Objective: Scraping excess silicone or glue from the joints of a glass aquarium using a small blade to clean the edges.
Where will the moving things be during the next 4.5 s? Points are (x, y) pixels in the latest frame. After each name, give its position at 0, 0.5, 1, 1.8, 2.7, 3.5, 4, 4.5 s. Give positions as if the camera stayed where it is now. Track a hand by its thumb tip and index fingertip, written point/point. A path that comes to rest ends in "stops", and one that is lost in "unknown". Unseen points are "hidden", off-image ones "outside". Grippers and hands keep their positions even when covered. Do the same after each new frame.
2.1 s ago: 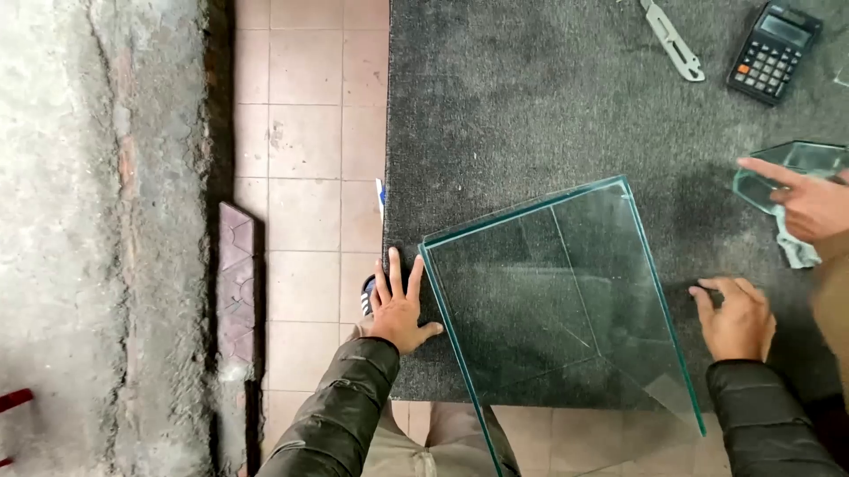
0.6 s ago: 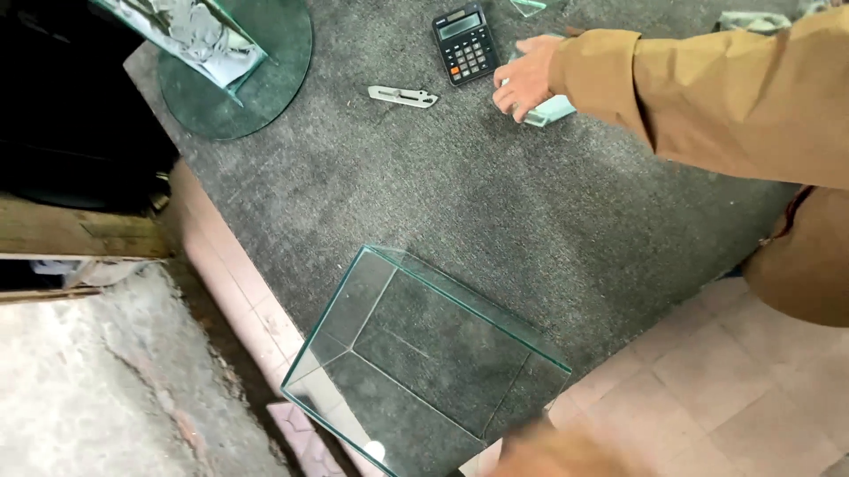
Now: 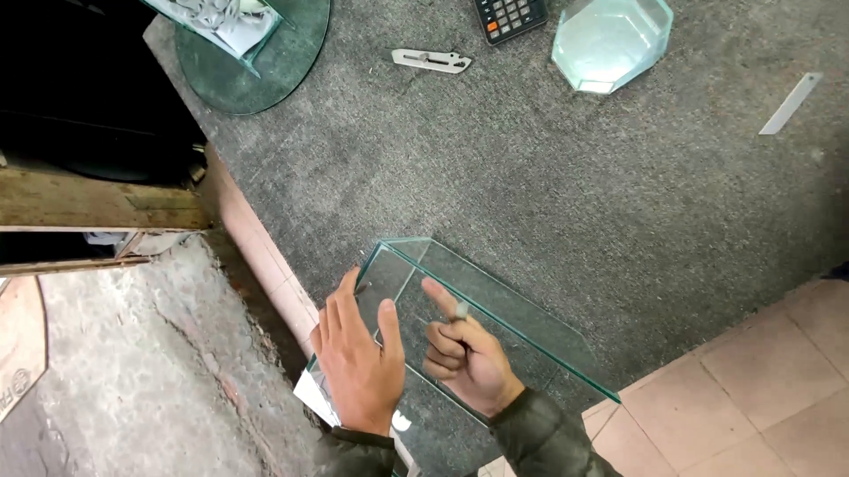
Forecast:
rectangular glass aquarium: (451, 364) (451, 364) (450, 366) (449, 371) (445, 381) (414, 454) (436, 452) outside
small dark scraper blade: (462, 311) (477, 321) (488, 322) hidden (641, 437) outside hidden hidden
left hand: (386, 302)/(358, 271) (386, 303)/(358, 273) (387, 304)/(359, 274) (389, 304)/(360, 276) (387, 305)/(356, 274) (290, 466)/(264, 422) outside outside
right hand: (441, 323)/(424, 281) (461, 339)/(435, 296) (470, 337)/(450, 291) (490, 352)/(469, 317) (622, 421)/(577, 395) outside outside outside

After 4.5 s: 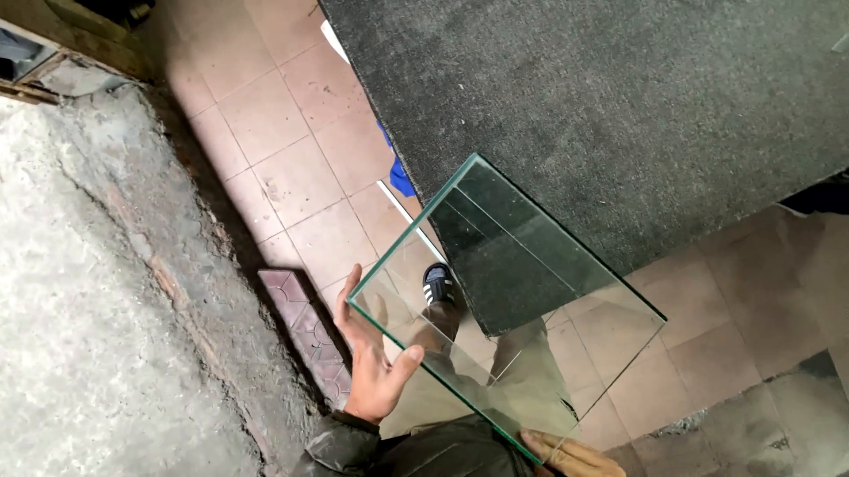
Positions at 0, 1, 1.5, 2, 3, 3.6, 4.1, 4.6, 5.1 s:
rectangular glass aquarium: (501, 311) (538, 248) (520, 251) (496, 264) (549, 211) (506, 171) (538, 209) (549, 184) (551, 167)
small dark scraper blade: hidden (640, 397) hidden hidden hidden (763, 244) (801, 133) (680, 102) (644, 109)
left hand: (413, 346)/(350, 279) (657, 414)/(625, 361) (675, 395)/(705, 364) (488, 162)/(467, 94) (451, 163)/(435, 137) (482, 51)/(460, 36) (478, 110)/(452, 102) (464, 87)/(447, 101) (463, 84)/(448, 101)
right hand: (533, 465)/(517, 438) (616, 371)/(624, 350) (607, 375)/(610, 388) (582, 377)/(571, 349) (598, 329)/(591, 327) (783, 233)/(702, 220) (800, 101)/(740, 152) (666, 107)/(661, 117) (626, 114)/(639, 117)

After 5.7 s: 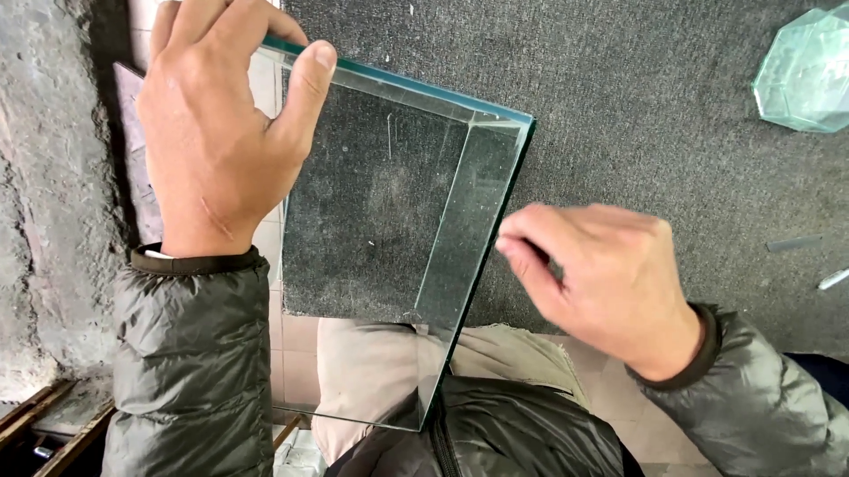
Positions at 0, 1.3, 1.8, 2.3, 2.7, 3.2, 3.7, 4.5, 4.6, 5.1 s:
right hand: (513, 227)/(520, 251) (507, 229)/(517, 254) (507, 238)/(512, 260) (503, 232)/(512, 253) (500, 239)/(509, 256) (500, 247)/(507, 267) (488, 269)/(499, 288) (498, 254)/(507, 273) (492, 264)/(499, 280) (489, 266)/(502, 282)

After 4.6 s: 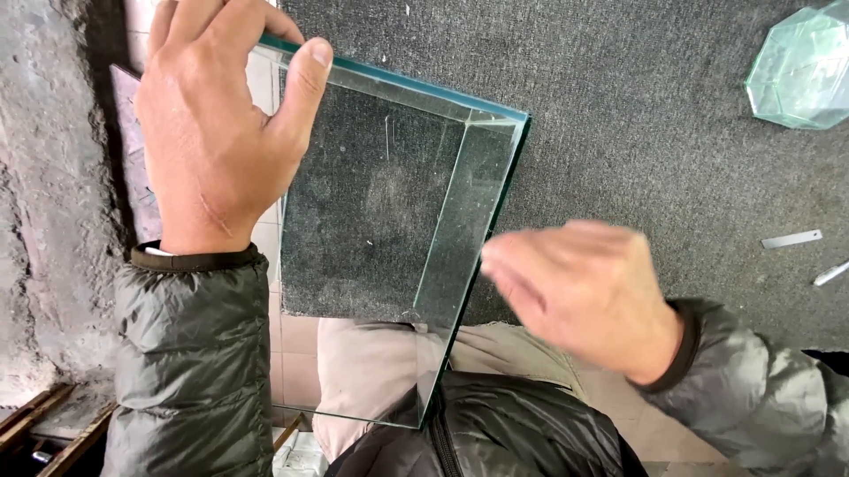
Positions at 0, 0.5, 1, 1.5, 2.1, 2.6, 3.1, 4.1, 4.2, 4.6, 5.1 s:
right hand: (491, 258)/(499, 273) (489, 259)/(502, 275) (491, 254)/(504, 274) (495, 249)/(506, 268) (493, 255)/(506, 270) (513, 209)/(518, 232) (524, 196)/(523, 226) (504, 234)/(512, 254) (507, 227)/(513, 248) (506, 235)/(514, 253) (494, 259)/(504, 275)

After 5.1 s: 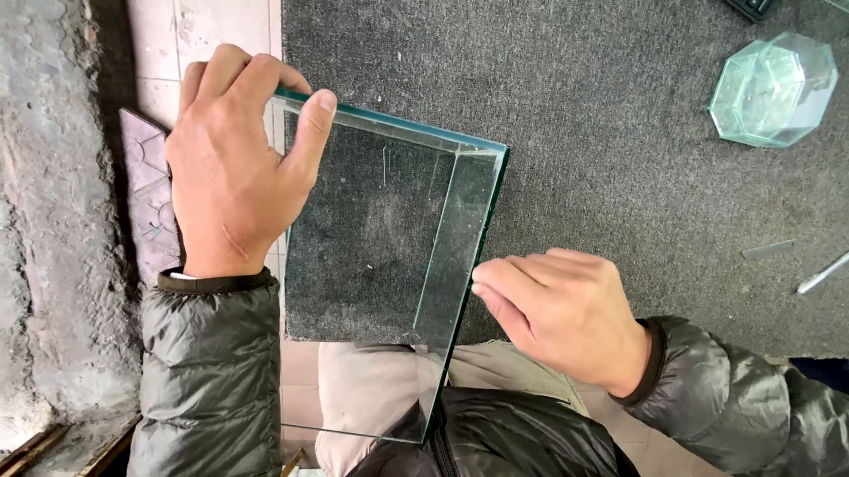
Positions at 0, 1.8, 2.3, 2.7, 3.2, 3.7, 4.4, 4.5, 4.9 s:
rectangular glass aquarium: (381, 266) hidden hidden (444, 286) (442, 278) (439, 291) (439, 300) stops
small dark scraper blade: hidden hidden hidden hidden hidden hidden (738, 350) (750, 353) (535, 278)

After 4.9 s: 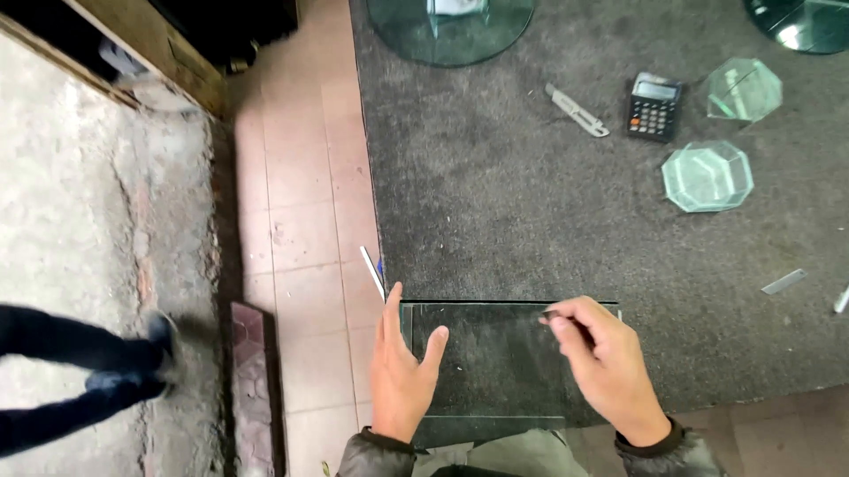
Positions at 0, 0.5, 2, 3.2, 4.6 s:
small dark scraper blade: (560, 322) (503, 295) (471, 299) (479, 301) (461, 298)
left hand: (440, 327)/(397, 286) (437, 323)/(402, 289) (439, 318)/(406, 294) (440, 319)/(406, 294) (434, 316)/(436, 304)
right hand: (562, 321)/(549, 325) (496, 291)/(497, 297) (475, 295)/(486, 303) (483, 298)/(492, 306) (472, 291)/(478, 297)

